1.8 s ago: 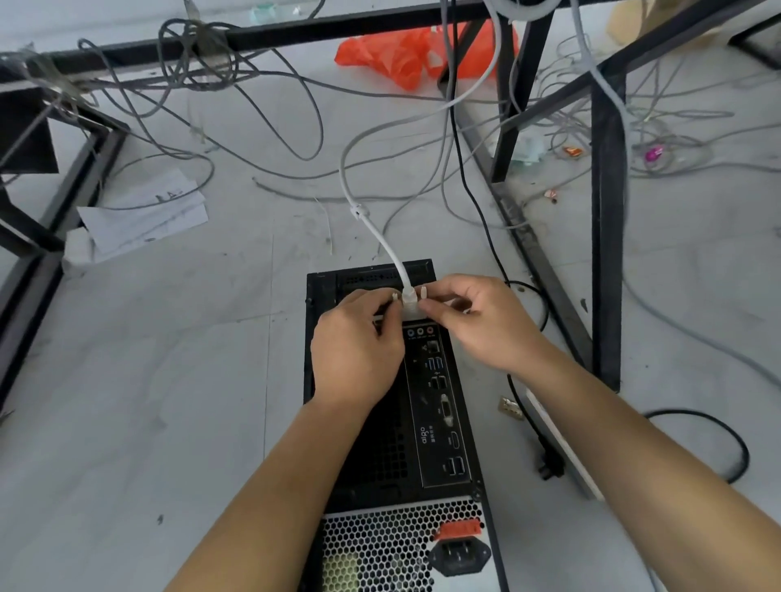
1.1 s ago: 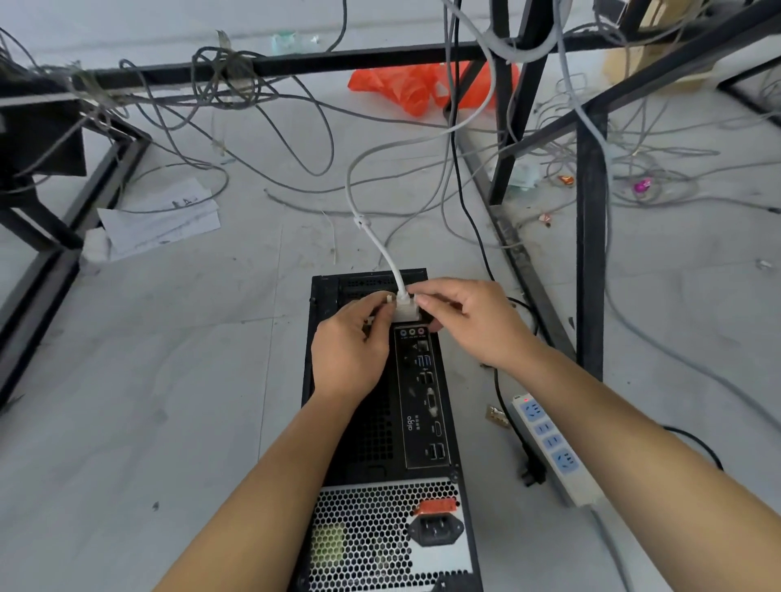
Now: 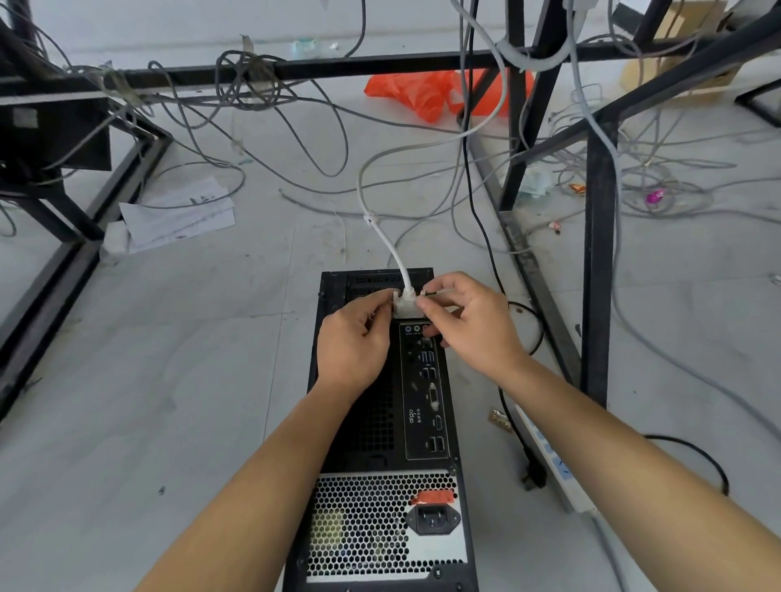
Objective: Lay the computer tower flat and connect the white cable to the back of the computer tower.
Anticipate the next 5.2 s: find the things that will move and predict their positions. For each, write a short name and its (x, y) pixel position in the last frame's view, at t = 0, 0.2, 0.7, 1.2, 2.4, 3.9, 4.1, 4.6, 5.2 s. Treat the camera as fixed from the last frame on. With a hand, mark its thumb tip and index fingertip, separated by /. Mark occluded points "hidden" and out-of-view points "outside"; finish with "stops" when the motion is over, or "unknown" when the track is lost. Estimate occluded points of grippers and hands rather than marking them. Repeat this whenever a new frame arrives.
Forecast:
left hand: (383, 304)/(395, 288) (384, 304)/(397, 287) (382, 304)/(396, 287) (382, 305)/(396, 287) (379, 307)/(394, 288) (389, 298)/(396, 291) (398, 293)/(399, 293) (403, 295)/(398, 294) (394, 289)/(397, 293)

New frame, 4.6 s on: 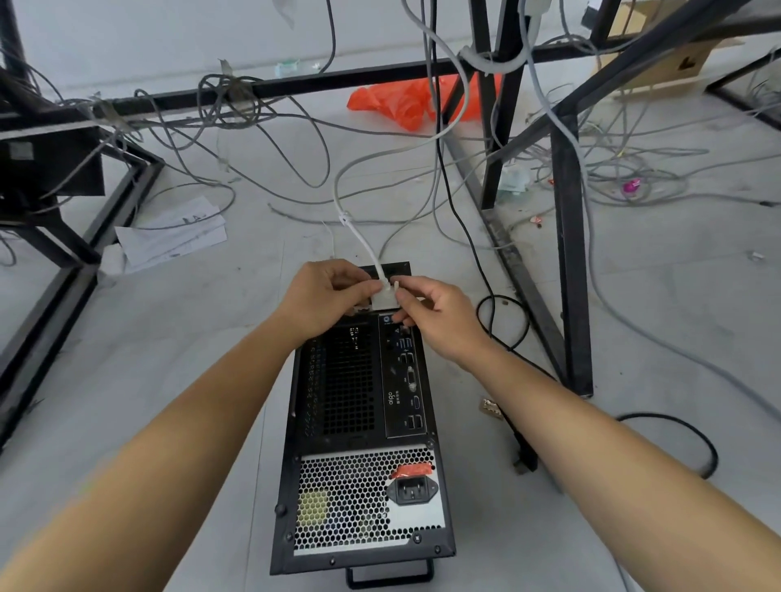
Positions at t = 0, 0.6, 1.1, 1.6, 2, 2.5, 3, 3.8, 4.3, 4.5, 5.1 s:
left hand: (378, 285)/(373, 285) (368, 281)/(372, 284) (376, 288)/(369, 287) (372, 287)/(370, 287) (379, 283)/(375, 288) (367, 286)/(371, 284) (314, 289)/(333, 269) (301, 294)/(314, 275) stops
right hand: (399, 291)/(390, 278) (394, 287)/(389, 279) (396, 284)/(393, 278) (396, 284)/(391, 278) (396, 284)/(392, 276) (396, 287)/(387, 278) (393, 285)/(399, 272) (372, 282)/(354, 262) (363, 285)/(359, 281) (364, 291)/(352, 272) (369, 286)/(352, 274)

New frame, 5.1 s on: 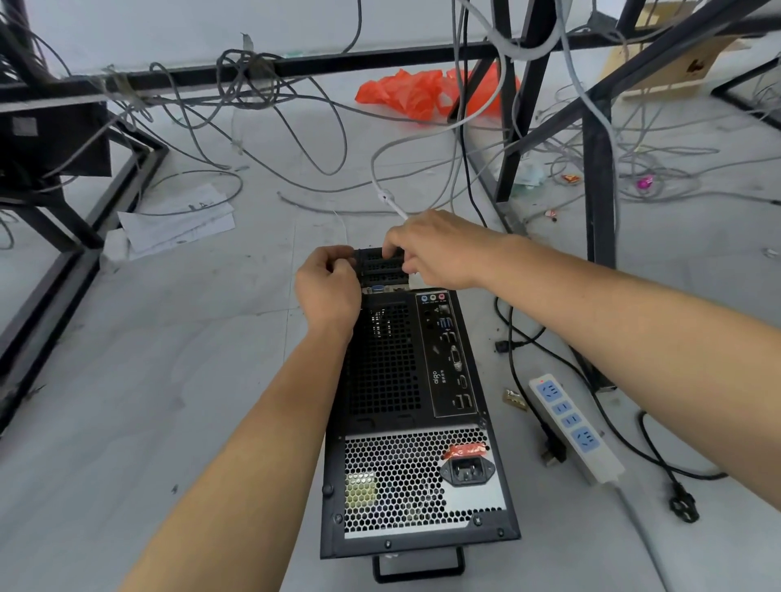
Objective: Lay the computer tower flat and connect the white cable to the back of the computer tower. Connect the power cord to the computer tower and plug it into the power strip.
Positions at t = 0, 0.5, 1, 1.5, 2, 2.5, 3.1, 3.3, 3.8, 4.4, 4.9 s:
black computer tower: (412, 397) (412, 397) (412, 397) (412, 397) (397, 389) (394, 361) (383, 349) stops
white video cable: (417, 281) (420, 281) (419, 279) (429, 243) stops
white power strip: (575, 427) (575, 427) (575, 427) (575, 427) (575, 427) (575, 427) (575, 427) (575, 427) (584, 425) (605, 418) (578, 391)
long black power cord with angled plug: (478, 212) (478, 212) (478, 212) (478, 212) (478, 212) (478, 212) (478, 212) (478, 212) (561, 258) (510, 251) (486, 250)
left hand: (336, 273)/(353, 254) (335, 274)/(352, 254) (334, 271)/(350, 251) (327, 269)/(326, 253) (350, 262)/(329, 267) (368, 233)/(353, 219) (555, 404)/(567, 391) (567, 440)/(556, 426) (531, 461)/(521, 440) (564, 399)/(533, 380) (568, 361)/(538, 363)
right hand: (407, 263)/(389, 252) (401, 268)/(387, 250) (401, 263)/(392, 254) (446, 275)/(438, 235) (472, 313)/(453, 324) (486, 305)/(476, 312) (622, 418)/(621, 425) (608, 434)/(601, 424) (588, 475)/(602, 448) (603, 469)/(620, 450) (580, 444)/(580, 401)

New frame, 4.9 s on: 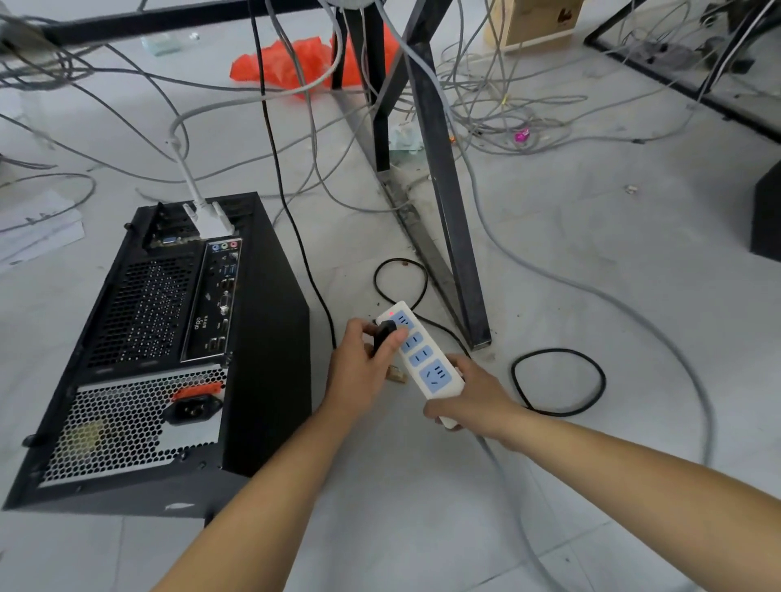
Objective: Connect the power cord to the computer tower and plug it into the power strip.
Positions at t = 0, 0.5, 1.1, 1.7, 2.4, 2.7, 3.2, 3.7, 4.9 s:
white power strip: (421, 355) (438, 353) (438, 351) (429, 348) (437, 345) (434, 347) (442, 360) (420, 371) (439, 374)
long black power cord with angled plug: (290, 220) (338, 206) (273, 206) (334, 207) (290, 210) (285, 209) (285, 215) (296, 218) (301, 200)
left hand: (402, 327)/(381, 334) (384, 317)/(396, 300) (413, 328)/(395, 321) (387, 342)/(382, 323) (395, 335)/(396, 318) (399, 336)/(392, 319) (413, 338)/(408, 325) (376, 276)/(414, 305) (386, 378)/(376, 379)
right hand: (426, 410)/(433, 365) (428, 397)/(446, 367) (433, 396)/(444, 363) (428, 391)/(440, 353) (444, 388)/(458, 354) (440, 389)/(456, 353) (437, 409)/(457, 371) (426, 418)/(442, 381) (438, 421)/(464, 392)

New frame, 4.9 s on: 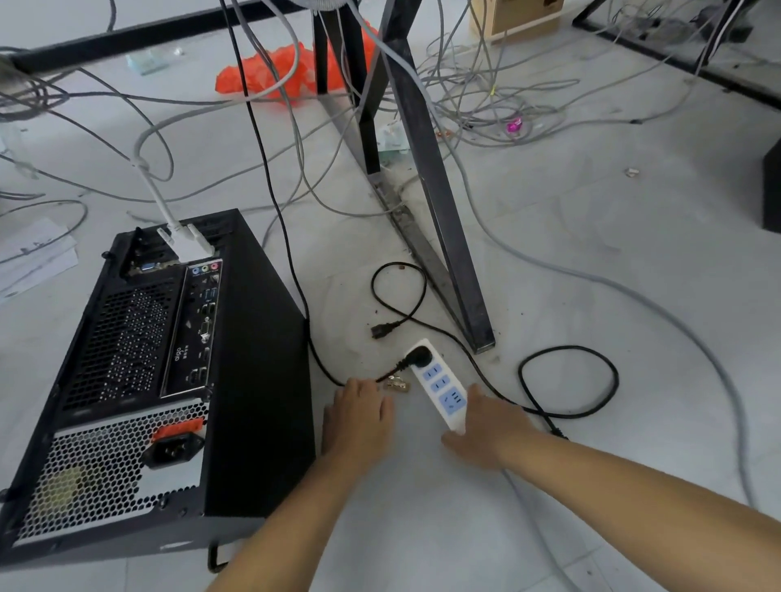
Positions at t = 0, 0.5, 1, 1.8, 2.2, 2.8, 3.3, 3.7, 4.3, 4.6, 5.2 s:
white power strip: (441, 385) (413, 337) stops
short black computer power cord: (482, 376) (465, 350) (480, 318) (427, 317) (353, 380) (305, 412) (346, 345) (417, 362) (425, 407) (393, 443) (373, 580)
left hand: (386, 391)/(377, 393) (373, 423)/(372, 419) (368, 418)/(371, 425) (377, 225)/(398, 244) (353, 259)/(360, 259) (323, 294)/(328, 310) (318, 350)/(328, 356) (288, 273)/(306, 260) (242, 202)/(253, 215) (235, 251)/(226, 230) (144, 276)/(150, 317)
right hand: (444, 432)/(470, 399) (466, 364)/(476, 353) (490, 342)/(496, 343) (515, 387)/(487, 367) (477, 374)/(470, 324) (400, 332)/(407, 340) (462, 249)/(424, 259) (406, 192)/(377, 202) (398, 284)/(398, 287) (387, 282)/(389, 265) (195, 248)/(198, 257)

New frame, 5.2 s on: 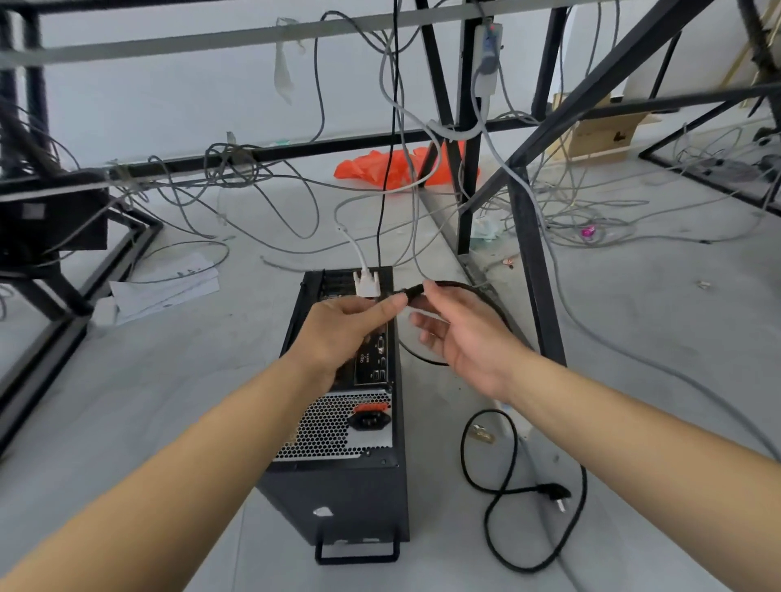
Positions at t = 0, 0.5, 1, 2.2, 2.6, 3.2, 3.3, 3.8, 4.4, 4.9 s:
short black computer power cord: (583, 476) (561, 470) (500, 371) (502, 389) (506, 392) (512, 401) (509, 401) (489, 391) (487, 395) (476, 386)
left hand: (407, 295)/(391, 322) (314, 319)/(292, 322) (310, 309)/(291, 315) (310, 305)/(298, 318) (308, 287)/(293, 296) (299, 295)/(283, 301) (297, 295)/(283, 301) (323, 300)/(298, 287) (315, 307)/(295, 295) (315, 301)/(297, 290)
right hand: (424, 285)/(419, 291) (389, 344)/(396, 335) (359, 391)/(365, 367) (342, 399)/(343, 401) (345, 402)/(348, 399) (356, 405)/(351, 398) (358, 408)/(352, 400) (347, 399)/(346, 395) (343, 398)/(343, 395) (343, 397)/(339, 389)

